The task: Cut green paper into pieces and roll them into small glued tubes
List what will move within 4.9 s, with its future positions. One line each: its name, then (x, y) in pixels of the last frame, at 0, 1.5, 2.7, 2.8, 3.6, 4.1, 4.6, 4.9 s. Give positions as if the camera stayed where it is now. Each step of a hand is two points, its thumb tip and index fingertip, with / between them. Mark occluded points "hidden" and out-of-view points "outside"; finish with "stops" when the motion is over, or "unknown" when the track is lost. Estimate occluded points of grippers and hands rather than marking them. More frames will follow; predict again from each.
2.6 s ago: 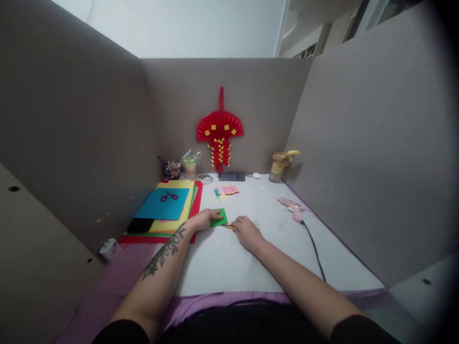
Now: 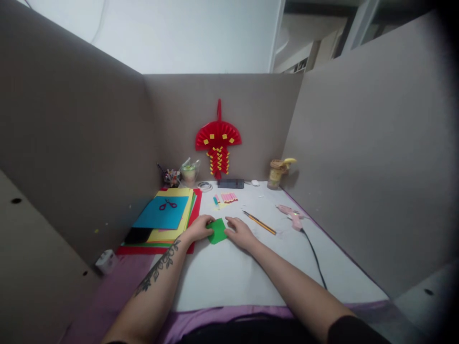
green paper square: (217, 230) (225, 217) (223, 224) (223, 223) (229, 225) (239, 207) (226, 215) (225, 219)
green paper square: hidden hidden hidden hidden hidden (225, 223) (220, 213) (221, 220)
left hand: (210, 231)/(215, 222) (212, 214)/(214, 211) (217, 223)/(218, 225) (217, 223)/(219, 223) (218, 223)/(222, 222) (219, 223)/(219, 225) (220, 218)/(221, 218) (215, 221)/(217, 221)
right hand: (226, 231)/(225, 218) (229, 220)/(230, 213) (229, 220)/(226, 218) (230, 219)/(228, 221) (232, 219)/(233, 224) (250, 204)/(247, 206) (231, 216)/(233, 206) (230, 220)/(228, 220)

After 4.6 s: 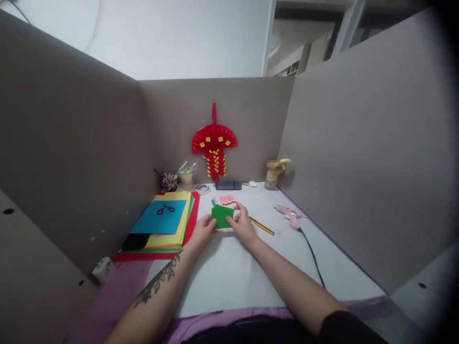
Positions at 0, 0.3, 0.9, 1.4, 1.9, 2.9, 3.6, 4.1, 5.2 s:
green paper square: (224, 217) (223, 221) (223, 223) (223, 223) (223, 222) (224, 221) (225, 226) (216, 233) (222, 225)
green paper square: (217, 215) (218, 223) hidden hidden (223, 228) (178, 225) stops
red-handled scissors: (165, 208) (165, 208) (165, 208) (165, 208) (165, 208) (165, 208) (213, 199) (225, 217) (237, 217)
left hand: (218, 221)/(219, 220) (213, 223)/(215, 224) (215, 226)/(215, 229) (214, 227)/(212, 233) (214, 227)/(213, 232) (163, 210)/(155, 211) (209, 208)/(206, 212) (222, 222)/(218, 224) (213, 228)/(210, 234)
right hand: (228, 217)/(230, 208) (228, 222)/(225, 222) (231, 220)/(228, 218) (233, 221)/(230, 219) (233, 220)/(231, 221) (235, 217)/(236, 217) (232, 219)/(235, 221) (224, 225)/(226, 227) (231, 224)/(233, 229)

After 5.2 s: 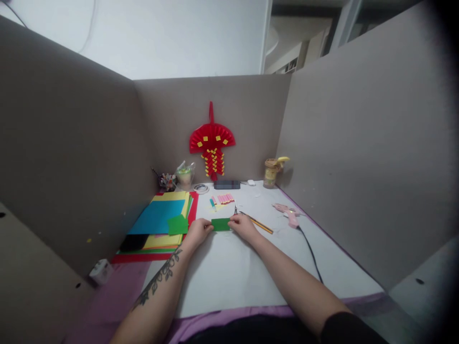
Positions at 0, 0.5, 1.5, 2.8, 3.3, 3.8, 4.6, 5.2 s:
green paper square: (221, 225) (222, 218) (221, 218) (218, 219) (203, 207) (206, 208) stops
red-handled scissors: (235, 216) (237, 212) hidden (231, 214) (221, 228) stops
left hand: (212, 228)/(209, 234) (209, 220)/(211, 222) (223, 220)/(226, 219) (218, 226)/(218, 228) (206, 213)/(205, 217) stops
right hand: (230, 223)/(232, 229) (231, 217)/(236, 223) (225, 224)/(221, 222) (227, 219)/(224, 218) (222, 238)/(223, 240) stops

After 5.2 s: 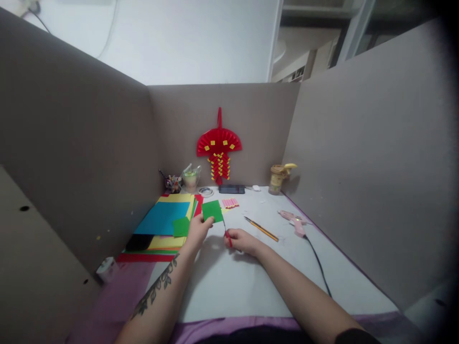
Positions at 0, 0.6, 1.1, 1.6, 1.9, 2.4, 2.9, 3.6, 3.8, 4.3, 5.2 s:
green paper square: (212, 212) (213, 212) (214, 214) (216, 214) (217, 215) (218, 217) (219, 217) (220, 218) (220, 218) (220, 218) (227, 232)
red-handled scissors: (227, 232) (227, 232) (228, 232) (229, 231) (228, 230) (230, 230) (231, 230) (232, 229) (232, 228) (232, 229) (239, 220)
left hand: (214, 217)/(213, 221) (214, 219)/(214, 222) (215, 219)/(215, 222) (216, 220)/(216, 223) (217, 221)/(217, 225) (218, 222)/(218, 225) (219, 223)/(219, 226) (220, 224)/(220, 227) (220, 225)/(220, 228) (220, 224)/(221, 227) (222, 239)/(222, 242)
right hand: (225, 244)/(227, 245) (226, 243)/(227, 245) (227, 243)/(228, 245) (227, 243)/(228, 245) (227, 241)/(228, 244) (228, 240)/(228, 242) (228, 239)/(229, 241) (229, 239)/(229, 240) (229, 238)/(229, 239) (229, 237)/(229, 239) (237, 227)/(233, 225)

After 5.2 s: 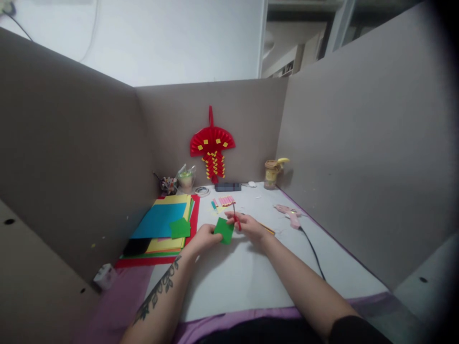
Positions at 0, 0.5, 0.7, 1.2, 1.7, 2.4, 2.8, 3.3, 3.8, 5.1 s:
green paper square: (224, 230) (217, 221) (217, 220) (205, 211) (207, 212) (207, 212) (207, 212) (207, 213) (208, 212) (211, 215)
red-handled scissors: (235, 217) (233, 217) (233, 217) (222, 230) stops
left hand: (220, 237)/(220, 240) (216, 222)/(216, 224) (219, 225)/(218, 225) (209, 215)/(208, 216) (210, 215)/(209, 219) (211, 216)/(209, 217) (210, 216)/(209, 218) (211, 216)/(209, 215) (211, 216)/(210, 217) (215, 219)/(214, 220)
right hand: (233, 224)/(229, 222) (230, 224)/(226, 223) (229, 225)/(225, 221) (222, 242)/(219, 243) stops

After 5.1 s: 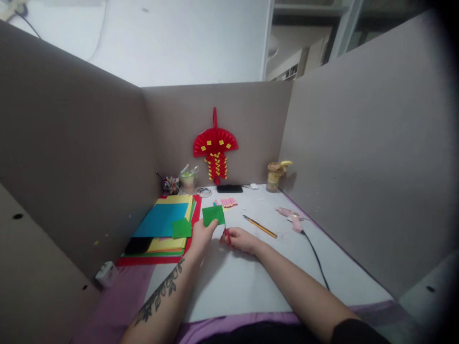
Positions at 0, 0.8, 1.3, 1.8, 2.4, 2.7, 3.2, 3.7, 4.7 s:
red-handled scissors: (226, 230) (227, 230) (228, 229) (228, 229) (229, 230) (228, 229) (228, 229) (231, 228) (238, 212)
right hand: (224, 241)/(221, 243) (225, 240)/(222, 243) (225, 239)/(223, 241) (225, 240)/(223, 241) (226, 239)/(224, 241) (226, 238)/(224, 241) (227, 240)/(224, 241) (228, 237)/(224, 238) (234, 220)/(231, 218)

